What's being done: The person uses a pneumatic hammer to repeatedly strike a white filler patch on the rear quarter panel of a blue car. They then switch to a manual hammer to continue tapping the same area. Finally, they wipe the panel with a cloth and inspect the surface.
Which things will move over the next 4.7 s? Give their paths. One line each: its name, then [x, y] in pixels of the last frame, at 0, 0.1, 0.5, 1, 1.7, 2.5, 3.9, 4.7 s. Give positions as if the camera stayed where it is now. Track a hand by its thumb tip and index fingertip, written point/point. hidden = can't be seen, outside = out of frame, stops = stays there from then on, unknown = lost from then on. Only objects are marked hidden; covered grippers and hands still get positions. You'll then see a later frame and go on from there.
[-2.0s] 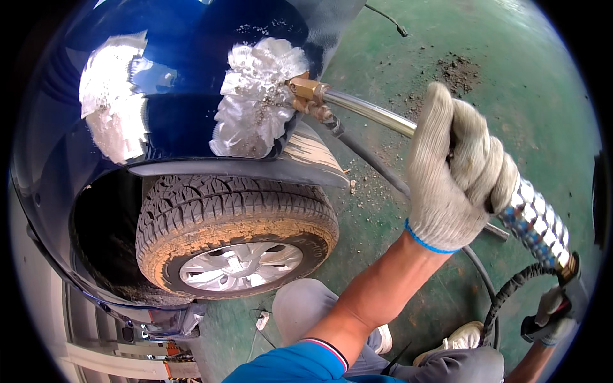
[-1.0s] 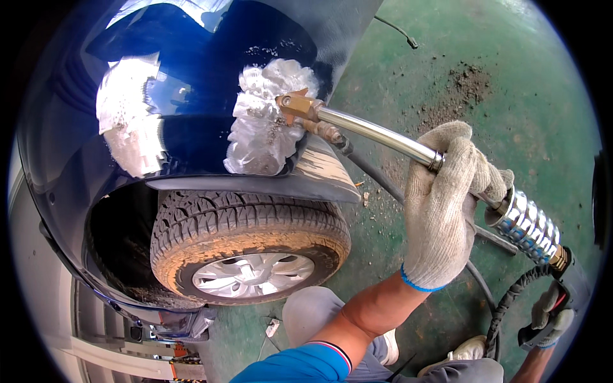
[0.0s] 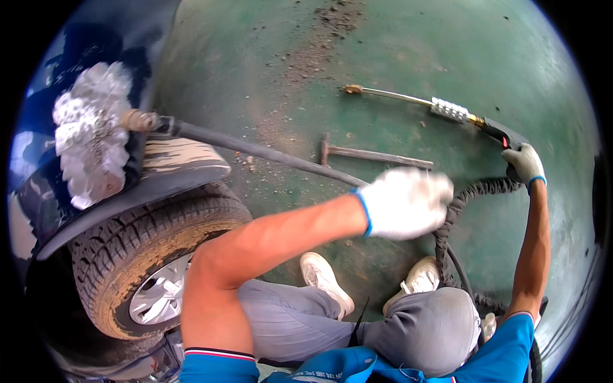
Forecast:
chrome slide-hammer dent puller with black grip and cable: [436, 106] [427, 97] stops
steel body hammer: [369, 155] [369, 155] [345, 158] [78, 58] [179, 111] [176, 116] [179, 107] [177, 120]
left hand: [436, 210]/[439, 188] [394, 259]/[408, 235] [313, 298]/[326, 259] [313, 318]/[330, 278] [290, 313]/[294, 288] [291, 303]/[290, 288] [294, 302]/[294, 285] [295, 304]/[296, 286]
right hand: [508, 151]/[511, 150] [491, 144]/[495, 126] [388, 166]/[385, 153] [356, 42]/[364, 53] [171, 181]/[179, 159] [163, 182]/[172, 156] [167, 175]/[175, 169] [169, 187]/[176, 181]

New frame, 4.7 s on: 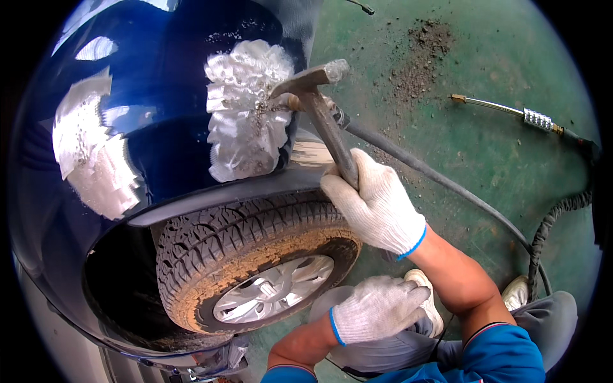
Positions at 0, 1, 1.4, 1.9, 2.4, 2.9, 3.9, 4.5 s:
steel body hammer: [326, 124] [337, 115] [353, 149] [361, 140] [357, 140] [347, 162] [331, 153] [332, 150]
left hand: [418, 313]/[421, 296] [421, 316]/[424, 299] [420, 321]/[423, 302] [418, 326]/[422, 305] [419, 327]/[421, 307] [418, 329]/[418, 313] [285, 179]/[275, 133] [279, 190]/[272, 150]
right hand: [331, 183]/[336, 178] [329, 175]/[336, 170] [333, 189]/[338, 169] [332, 183]/[341, 173] [327, 186]/[336, 174] [329, 195]/[328, 168] [325, 186]/[331, 169] [322, 177]/[326, 160]

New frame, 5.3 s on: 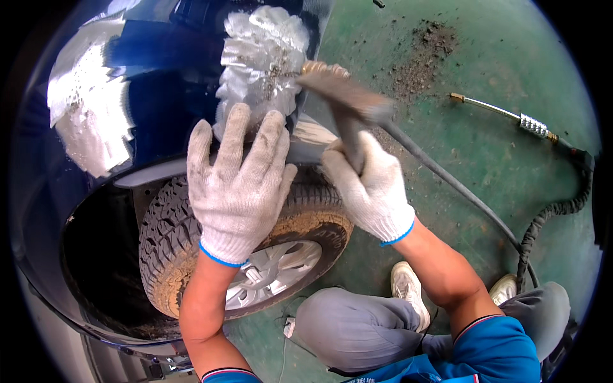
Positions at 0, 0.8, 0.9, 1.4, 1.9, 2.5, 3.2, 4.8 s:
steel body hammer: [349, 127] [362, 130] [336, 135] [373, 131] [343, 133] [341, 155] [324, 153] [336, 123]
left hand: [283, 167]/[283, 132] [289, 171]/[290, 149] [289, 170]/[289, 148] [290, 172]/[288, 126] [283, 180]/[284, 132] [283, 190]/[288, 154] [286, 187]/[290, 153] [280, 171]/[280, 137]
right hand: [328, 156]/[334, 143] [330, 161]/[334, 155] [327, 158]/[329, 153] [346, 160]/[349, 147] [329, 163]/[335, 135] [315, 172]/[326, 162] [315, 170]/[323, 159] [321, 151]/[327, 141]

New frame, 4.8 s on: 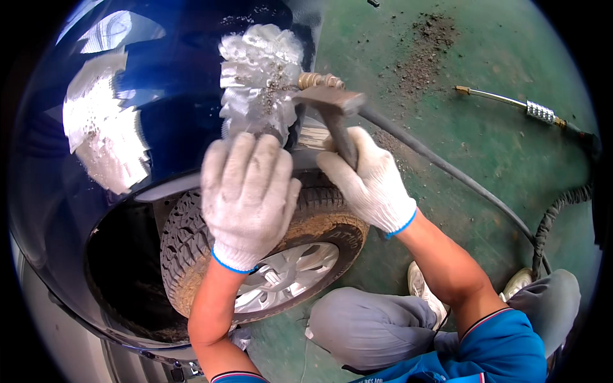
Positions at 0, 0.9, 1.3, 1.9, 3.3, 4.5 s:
steel body hammer: [338, 129] [324, 139] [346, 152] [346, 152] [314, 163] [342, 105]
left hand: [287, 179]/[284, 148] [286, 185]/[280, 161] [284, 187]/[280, 166] [257, 184]/[239, 145] [236, 190]/[217, 160] [288, 188]/[278, 149]
right hand: [325, 158]/[331, 148] [312, 161]/[315, 134] [312, 171]/[312, 148] [325, 166]/[326, 162] [309, 177]/[306, 157] [331, 139]/[332, 119]

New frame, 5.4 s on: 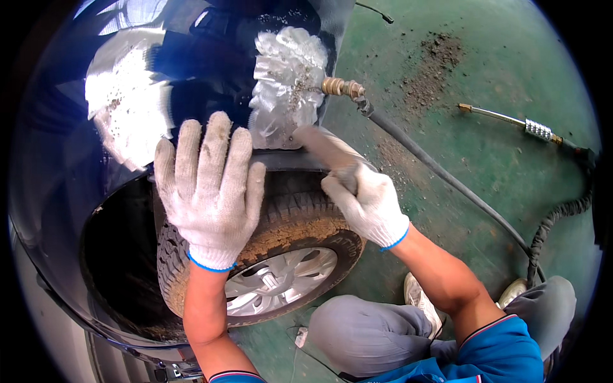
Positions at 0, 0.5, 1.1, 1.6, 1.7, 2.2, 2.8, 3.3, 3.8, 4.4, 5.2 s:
steel body hammer: [340, 168] [339, 135] [322, 151] [299, 134] [312, 128] [372, 130] [360, 146] [356, 144] [345, 139] [355, 151] [328, 147]
left hand: [250, 160]/[243, 131] [291, 178]/[289, 139] [289, 188]/[287, 160] [281, 182]/[280, 151] [269, 164]/[261, 123] [297, 158]/[295, 111] [300, 179]/[296, 141] [301, 181]/[299, 144] [301, 182]/[298, 148] [302, 181]/[300, 151] [304, 182]/[300, 156]
right hand: [325, 181]/[331, 171] [332, 156]/[332, 140] [311, 163]/[322, 156] [300, 148]/[315, 139] [313, 144]/[327, 140] [350, 155]/[356, 144] [327, 150]/[334, 134] [329, 152]/[331, 133] [328, 153]/[329, 133] [325, 159]/[326, 142] [319, 160]/[325, 148]

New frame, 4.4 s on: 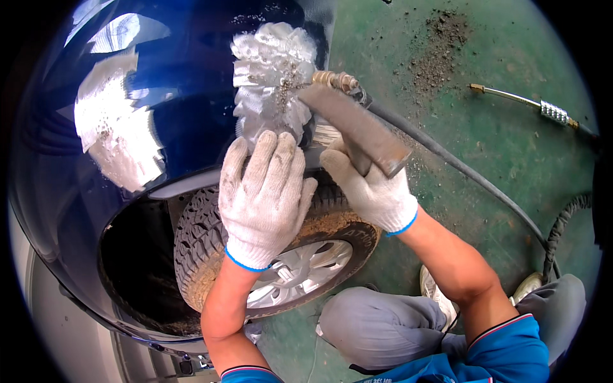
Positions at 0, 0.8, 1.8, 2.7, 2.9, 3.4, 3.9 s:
steel body hammer: [356, 148] [327, 145] [432, 101] [334, 113] [334, 115] [355, 101] [360, 106]
left hand: [303, 183]/[297, 154] [305, 184]/[298, 159] [276, 156]/[266, 102] [263, 149]/[258, 108] stops
right hand: [324, 159]/[325, 140] [319, 160]/[324, 147] [386, 112]/[386, 119] [352, 160]/[356, 134] [353, 155]/[358, 134] [347, 155]/[356, 137] [355, 154]/[361, 135]

